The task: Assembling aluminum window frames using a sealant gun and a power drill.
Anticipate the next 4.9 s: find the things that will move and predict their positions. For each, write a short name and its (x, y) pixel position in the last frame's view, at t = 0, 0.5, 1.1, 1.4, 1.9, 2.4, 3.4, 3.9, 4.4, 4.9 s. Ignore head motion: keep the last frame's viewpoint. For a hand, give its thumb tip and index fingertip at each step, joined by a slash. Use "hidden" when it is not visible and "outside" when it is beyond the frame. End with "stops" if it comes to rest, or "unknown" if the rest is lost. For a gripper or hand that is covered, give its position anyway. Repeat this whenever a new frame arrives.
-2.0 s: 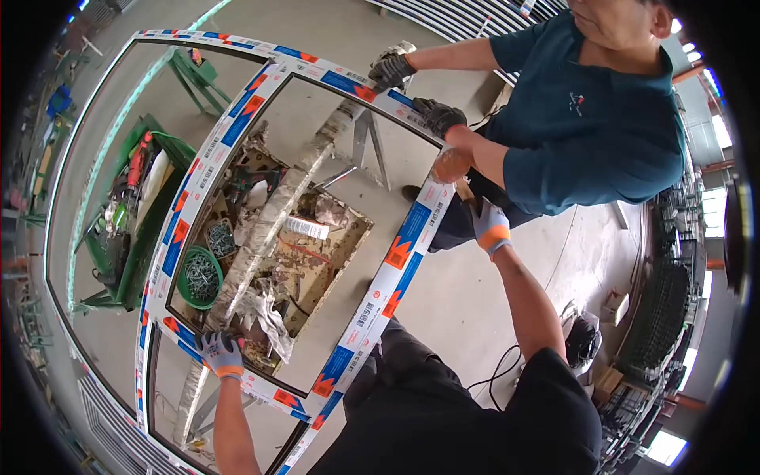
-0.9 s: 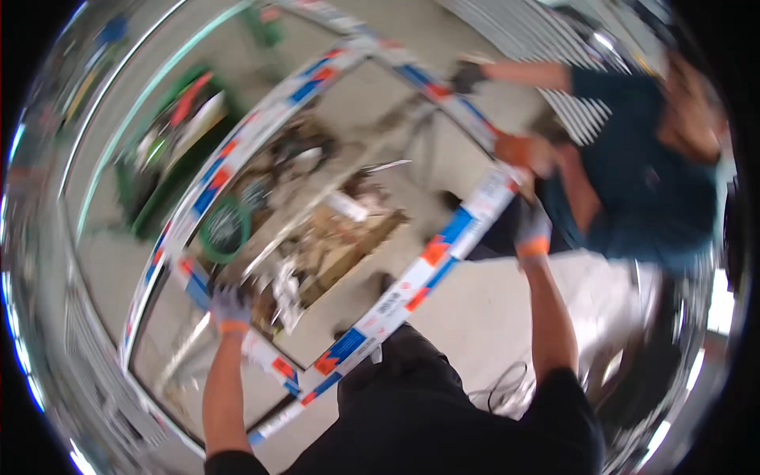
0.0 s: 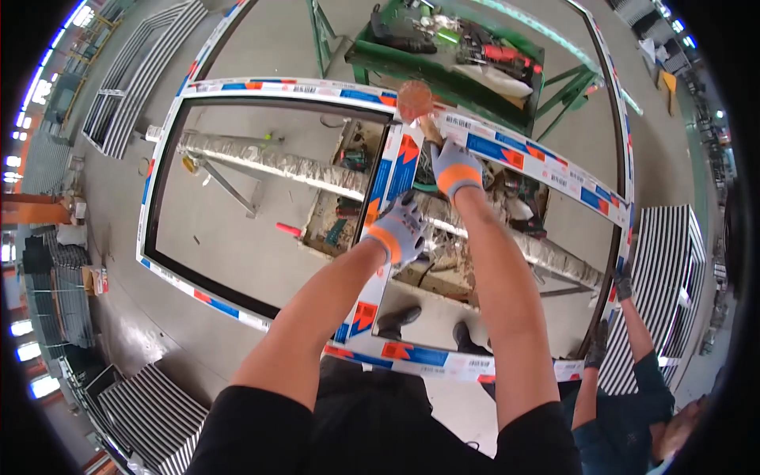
wooden-handled mallet: (418, 108) (457, 286) (463, 270) stops
green cordless drill: hidden hidden hidden hidden (352, 210) (357, 216) (282, 270) (447, 398) (463, 366) (467, 371)
left hand: (422, 241)/(416, 223) (416, 240)/(411, 224) (417, 239)/(411, 227) (419, 235)/(414, 223) (338, 211)/(333, 207) (349, 193)/(355, 200) (278, 319)/(272, 294) (400, 293)/(414, 283) (462, 180)/(463, 173) (455, 181)/(457, 181)
right hand: (434, 154)/(449, 160) (472, 309)/(485, 306) (452, 285)/(464, 275) (402, 300)/(408, 290) (394, 320)/(398, 309) (391, 319)/(395, 309) (311, 332)/(329, 308) (433, 400)/(453, 375) (460, 374)/(454, 363) (462, 375)/(453, 372)

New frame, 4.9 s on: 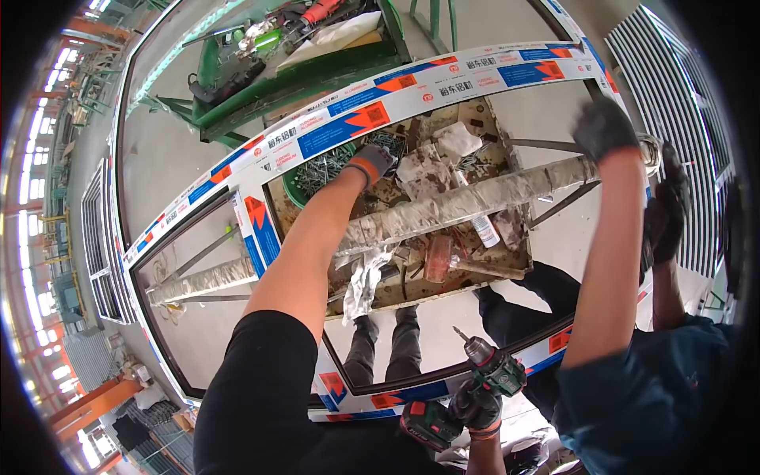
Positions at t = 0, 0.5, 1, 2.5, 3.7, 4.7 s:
green cordless drill: (487, 380) (491, 381) (483, 371) (358, 440) (340, 244) (338, 240)
left hand: (380, 164)/(385, 161) (370, 141)/(364, 131) (402, 161)/(398, 162) (239, 397)/(255, 399) (276, 119)/(271, 114) (278, 120)/(272, 117)
right hand: (482, 388)/(470, 388) (483, 385)/(471, 380) (490, 391)/(481, 370) (338, 440)/(342, 435) (339, 233)/(331, 224) (334, 228)/(329, 226)

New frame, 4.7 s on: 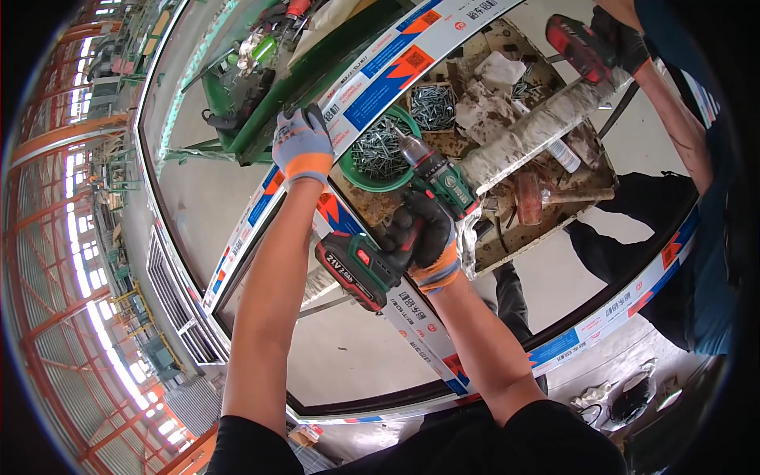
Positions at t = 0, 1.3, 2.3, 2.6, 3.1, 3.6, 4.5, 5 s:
green cordless drill: (425, 210) (423, 204) (415, 196) (411, 195) (475, 234) (545, 395) (522, 415) (520, 395)
metal screw: hidden hidden hidden hidden hidden hidden (427, 398) (430, 380)
left hand: (310, 112)/(302, 112) (312, 109)/(304, 114) (314, 114)/(306, 115) (313, 116)/(306, 118) (304, 113)/(293, 108) (389, 336)/(398, 297) (410, 395)/(427, 393) (405, 382)/(425, 373)
right hand: (416, 198)/(410, 198) (412, 196)/(406, 197) (404, 184)/(397, 188) (401, 177)/(394, 181) (464, 227)/(451, 220) (527, 403)/(527, 396) (514, 422)/(499, 420) (515, 403)/(503, 382)

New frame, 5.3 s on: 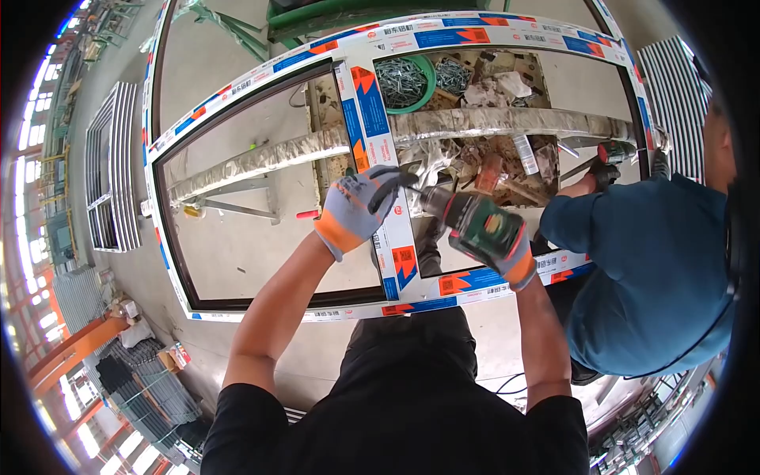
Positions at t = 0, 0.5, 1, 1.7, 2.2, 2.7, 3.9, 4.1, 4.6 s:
green cordless drill: (479, 228) (493, 199) (482, 203) (474, 194) (477, 201) (477, 199) (482, 210) (482, 209) (473, 205)
metal screw: (404, 185) (413, 171) (406, 200) (403, 199) (400, 205) (399, 201) hidden hidden hidden
left hand: (388, 191)/(409, 178) (389, 136)/(400, 121) (394, 148)/(397, 138) (394, 150)/(395, 141) (398, 150)/(396, 140) (396, 154)/(391, 143) (392, 152)/(395, 142) (397, 151)/(394, 139) (389, 152)/(394, 144)
right hand: (477, 233)/(468, 212) (485, 216)/(485, 192) (478, 219)/(479, 210) (472, 212)/(469, 192) (480, 214)/(477, 189) (474, 216)/(476, 185) (483, 223)/(475, 206) (484, 222)/(474, 206) (472, 221)/(465, 197)

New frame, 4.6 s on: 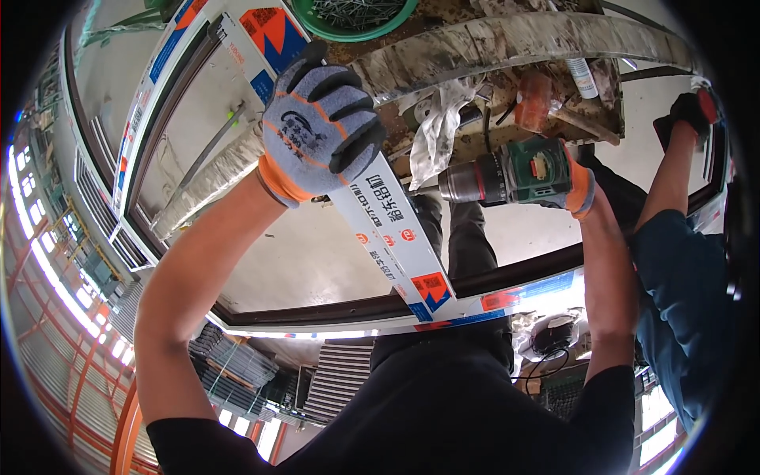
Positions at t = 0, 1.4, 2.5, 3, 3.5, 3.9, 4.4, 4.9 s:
green cordless drill: (522, 173) (494, 173) (604, 92) (598, 92) (500, 335) (479, 379) (476, 390) (494, 432)
left hand: (364, 136)/(367, 121) (386, 133)/(363, 122) outside outside (447, 312)/(445, 307) (425, 372)/(418, 367) (445, 384)/(444, 375) (408, 392)/(414, 391)
right hand: (522, 196)/(509, 162) (488, 182)/(463, 146) (577, 110)/(580, 96) (569, 102)/(575, 82) (480, 345)/(473, 360) (461, 376)/(454, 383) (467, 394)/(463, 390) (487, 428)/(480, 428)

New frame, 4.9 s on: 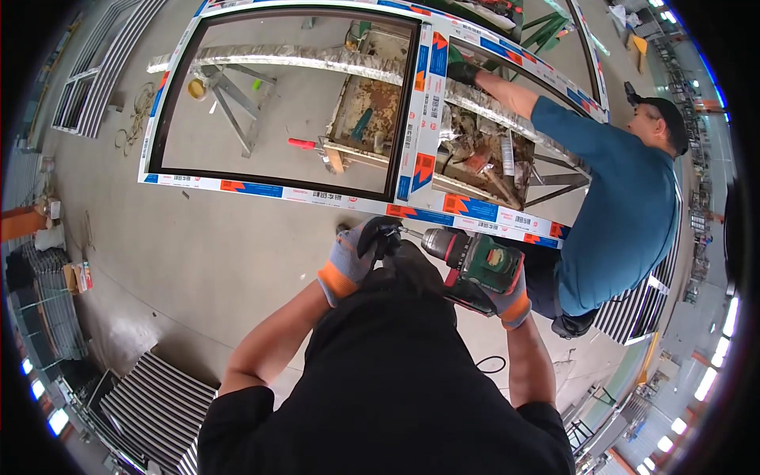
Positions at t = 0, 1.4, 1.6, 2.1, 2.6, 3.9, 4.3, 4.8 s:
green cordless drill: (481, 262) (485, 125) (482, 132) (475, 141) (474, 146) (476, 145) (477, 148) (474, 153)
metal screw: (401, 229) (461, 182) (460, 188) (459, 194) (460, 197) stops
left hand: (379, 242)/(396, 226) (460, 180)/(444, 176) (461, 185)/(450, 184) (459, 190)/(451, 192) (462, 195)/(450, 196) (483, 136)/(479, 135) (484, 139)/(479, 136) (480, 148)/(473, 144)
right hand: (468, 275)/(470, 252) (501, 144)/(502, 100) (497, 149)/(495, 108) (491, 157)/(487, 119) (491, 160)/(485, 126) (491, 153)/(485, 130) (491, 157)/(484, 132) (487, 166)/(483, 136)

